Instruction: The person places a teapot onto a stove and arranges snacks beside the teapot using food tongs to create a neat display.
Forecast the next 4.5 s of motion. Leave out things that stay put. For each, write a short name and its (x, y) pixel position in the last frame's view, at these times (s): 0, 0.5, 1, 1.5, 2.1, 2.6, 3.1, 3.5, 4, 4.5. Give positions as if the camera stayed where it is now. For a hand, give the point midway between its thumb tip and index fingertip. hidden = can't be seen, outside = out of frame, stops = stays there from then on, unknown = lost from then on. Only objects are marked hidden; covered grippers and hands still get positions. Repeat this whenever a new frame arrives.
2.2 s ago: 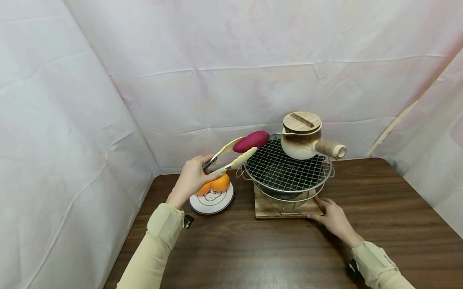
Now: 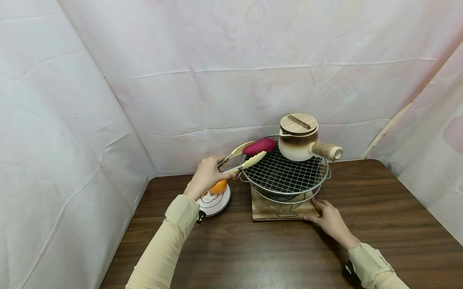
metal tongs with cream tips: (239, 160) (239, 159) (240, 158) (229, 157) (209, 162) (199, 170) (195, 176) (192, 182) (192, 186) (191, 187)
left hand: (231, 166) (231, 167) (231, 167) (221, 165) (201, 171) (190, 180) (185, 186) (182, 192) (183, 197) (182, 198)

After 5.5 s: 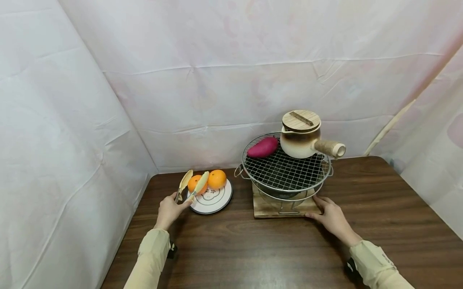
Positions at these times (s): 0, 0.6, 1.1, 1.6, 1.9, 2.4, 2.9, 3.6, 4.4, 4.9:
metal tongs with cream tips: (191, 186) (190, 191) (189, 194) (189, 196) (189, 196) (188, 193) (189, 183) (200, 174) (219, 169) (235, 168)
orange mandarin: (198, 185) (198, 185) (198, 185) (197, 185) (197, 185) (196, 180) (197, 170) (212, 159) (233, 153) (250, 154)
left hand: (182, 197) (179, 202) (178, 206) (178, 206) (179, 206) (179, 202) (181, 195) (192, 183) (207, 179) (222, 176)

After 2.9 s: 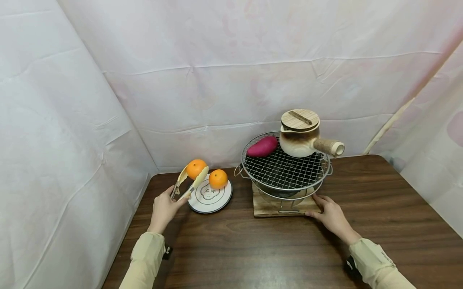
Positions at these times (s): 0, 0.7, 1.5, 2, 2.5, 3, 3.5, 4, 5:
metal tongs with cream tips: (189, 183) (200, 173) (219, 168) (234, 168) (250, 168) (259, 167) (262, 167) (264, 166) (259, 167)
orange mandarin: (197, 169) (212, 158) (232, 153) (249, 153) (265, 156) (274, 156) stops
left hand: (182, 194) (192, 183) (207, 178) (221, 176) (235, 175) (244, 174) (247, 173) (247, 173) (243, 177)

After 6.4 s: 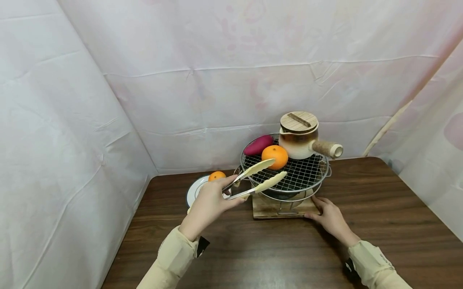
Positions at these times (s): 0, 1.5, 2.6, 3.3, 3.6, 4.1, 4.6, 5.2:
metal tongs with cream tips: (255, 179) (204, 172) (207, 184) (208, 190) (208, 190) (206, 184) (209, 172) (222, 170)
orange mandarin: (217, 177) (217, 177) (217, 177) (215, 180) (215, 179) (215, 173) (218, 158) (235, 156)
left hand: (241, 188) (196, 183) (197, 194) (199, 199) (198, 199) (197, 194) (201, 184) (210, 181)

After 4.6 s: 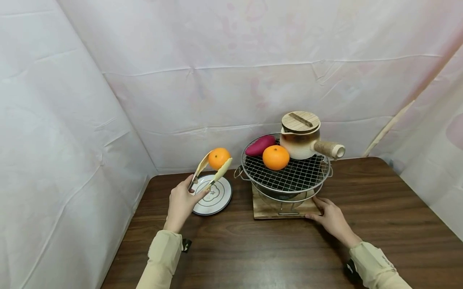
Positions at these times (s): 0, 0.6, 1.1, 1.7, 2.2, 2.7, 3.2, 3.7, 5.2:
metal tongs with cream tips: (209, 173) (223, 170) (229, 172) (235, 174) (236, 172) (235, 171) (219, 164) (200, 165) (170, 192)
orange mandarin: (219, 159) (236, 156) (245, 160) (250, 162) stops
left hand: (202, 184) (211, 182) (216, 183) (221, 185) (221, 185) (219, 185) (206, 180) (192, 181) (164, 205)

